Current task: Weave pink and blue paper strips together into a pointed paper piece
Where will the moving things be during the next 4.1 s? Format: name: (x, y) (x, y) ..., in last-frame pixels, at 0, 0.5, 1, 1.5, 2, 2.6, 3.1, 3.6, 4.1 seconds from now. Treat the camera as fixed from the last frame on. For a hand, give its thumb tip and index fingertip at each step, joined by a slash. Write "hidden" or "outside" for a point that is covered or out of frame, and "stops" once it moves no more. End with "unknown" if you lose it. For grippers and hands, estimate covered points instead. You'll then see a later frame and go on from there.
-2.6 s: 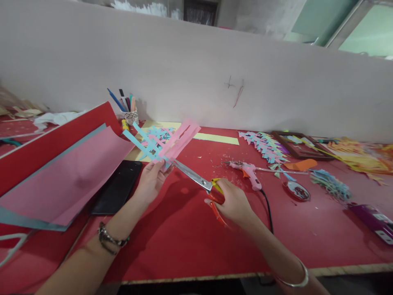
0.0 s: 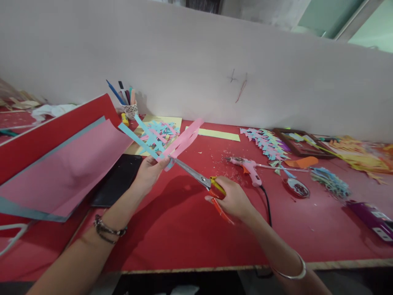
woven pink and blue paper piece: (164, 156) (164, 156) (165, 154) (147, 147) (138, 138) (184, 166) (222, 140) (241, 172) (237, 176)
left hand: (172, 158)/(164, 156) (172, 155)/(166, 155) (172, 155)/(167, 156) (154, 145)/(149, 148) (147, 144)/(144, 143) (184, 167)/(180, 167) (207, 210)/(207, 216) unknown
right hand: (202, 196)/(208, 187) (203, 197)/(209, 190) (203, 195)/(218, 197) (207, 193)/(222, 195) (209, 195)/(208, 188) (192, 174)/(185, 166) (229, 144)/(224, 147) (248, 174)/(240, 175) (241, 177)/(235, 182)

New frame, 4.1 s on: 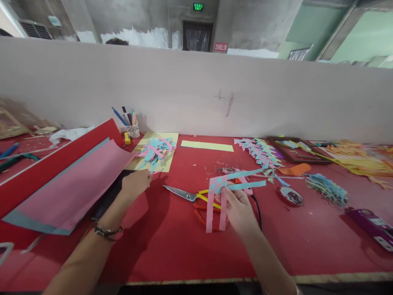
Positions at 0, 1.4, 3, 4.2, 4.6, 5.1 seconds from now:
scissors with yellow and orange handles: (195, 197) (195, 197) (195, 197) (200, 191) (202, 191) (200, 197)
woven pink and blue paper piece: (219, 186) (168, 202) (191, 169) (151, 155) (157, 158) (157, 160)
left hand: (149, 174)/(148, 181) (169, 204)/(161, 216) unknown
right hand: (221, 187)/(218, 192) (209, 200)/(206, 182) (195, 175)/(196, 186) (205, 201)/(204, 193) (203, 203)/(205, 198) (200, 209)/(208, 208)

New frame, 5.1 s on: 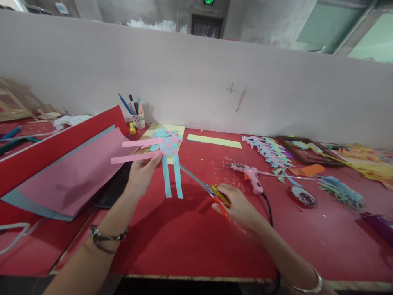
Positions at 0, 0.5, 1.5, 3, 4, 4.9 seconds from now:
right hand: (210, 204)/(218, 204) (210, 202)/(224, 204) (210, 201)/(226, 205) (211, 201)/(222, 202) (208, 206)/(215, 203) (209, 206)/(220, 207)

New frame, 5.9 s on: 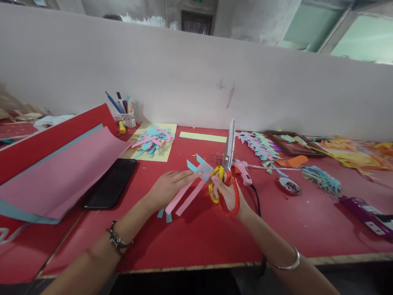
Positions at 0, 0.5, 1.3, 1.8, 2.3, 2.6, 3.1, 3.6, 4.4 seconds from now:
scissors with yellow and orange handles: (227, 166) (233, 167) (209, 179) (207, 184) stops
woven pink and blue paper piece: (203, 171) (203, 179) (162, 148) (159, 144) (162, 147) (162, 148) (163, 148) (163, 148) (161, 147)
left hand: (184, 182)/(198, 177) (189, 178)/(190, 172) (161, 153)/(160, 159) (154, 153)/(154, 158) (160, 156)/(158, 162) (161, 156)/(159, 161) (161, 156)/(159, 162) (163, 156)/(160, 161) (157, 152)/(156, 158)
right hand: (211, 175)/(216, 185) (208, 178)/(219, 182) (203, 190)/(218, 191) (201, 194)/(216, 193) (200, 195)/(215, 193) (200, 195)/(216, 195) (201, 195)/(217, 195) stops

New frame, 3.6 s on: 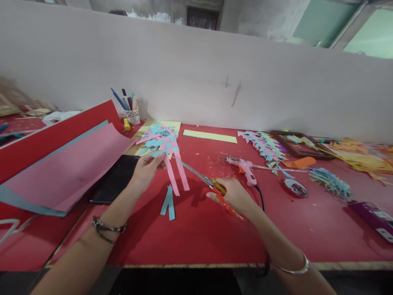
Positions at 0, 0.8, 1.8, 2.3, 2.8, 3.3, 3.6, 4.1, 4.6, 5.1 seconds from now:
left hand: (167, 153)/(164, 159) (161, 149)/(160, 155) (157, 143)/(166, 148) (156, 143)/(165, 149) (163, 147)/(174, 154) (162, 147)/(173, 153) (161, 151)/(172, 153) (161, 151)/(173, 154) (161, 152)/(173, 153) (156, 148)/(166, 145)

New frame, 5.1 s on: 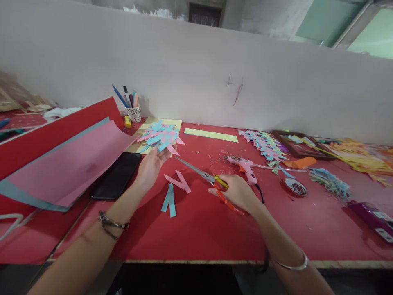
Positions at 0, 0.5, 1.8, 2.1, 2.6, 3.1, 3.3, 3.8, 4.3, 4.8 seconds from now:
woven pink and blue paper piece: (166, 140) (172, 141) (199, 182) (199, 178) (202, 175) (203, 171) (204, 170) (190, 169) (207, 180) (205, 183)
left hand: (158, 145)/(168, 143) (161, 148)/(168, 150) (197, 181)/(193, 198) (198, 177)/(195, 197) (197, 180)/(193, 194) (195, 176)/(190, 185) (191, 168)/(192, 181) (193, 173)/(183, 183) (193, 175)/(194, 192) (199, 187)/(195, 193)
right hand: (208, 191)/(221, 191) (215, 184)/(221, 182) (205, 184)/(208, 192) (206, 183)/(209, 193) (207, 182)/(208, 189) (211, 178)/(213, 187) (211, 178)/(212, 186) (213, 175)/(208, 171) (211, 178)/(212, 186) (209, 179)/(215, 189)

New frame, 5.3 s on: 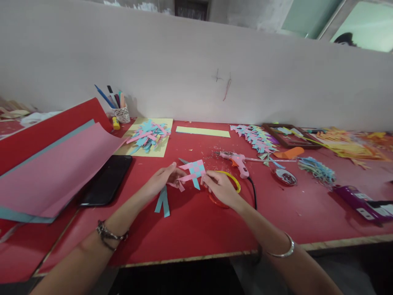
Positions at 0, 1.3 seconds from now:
woven pink and blue paper piece: (195, 170) (187, 177)
left hand: (181, 165)/(184, 180) (181, 165)/(176, 181)

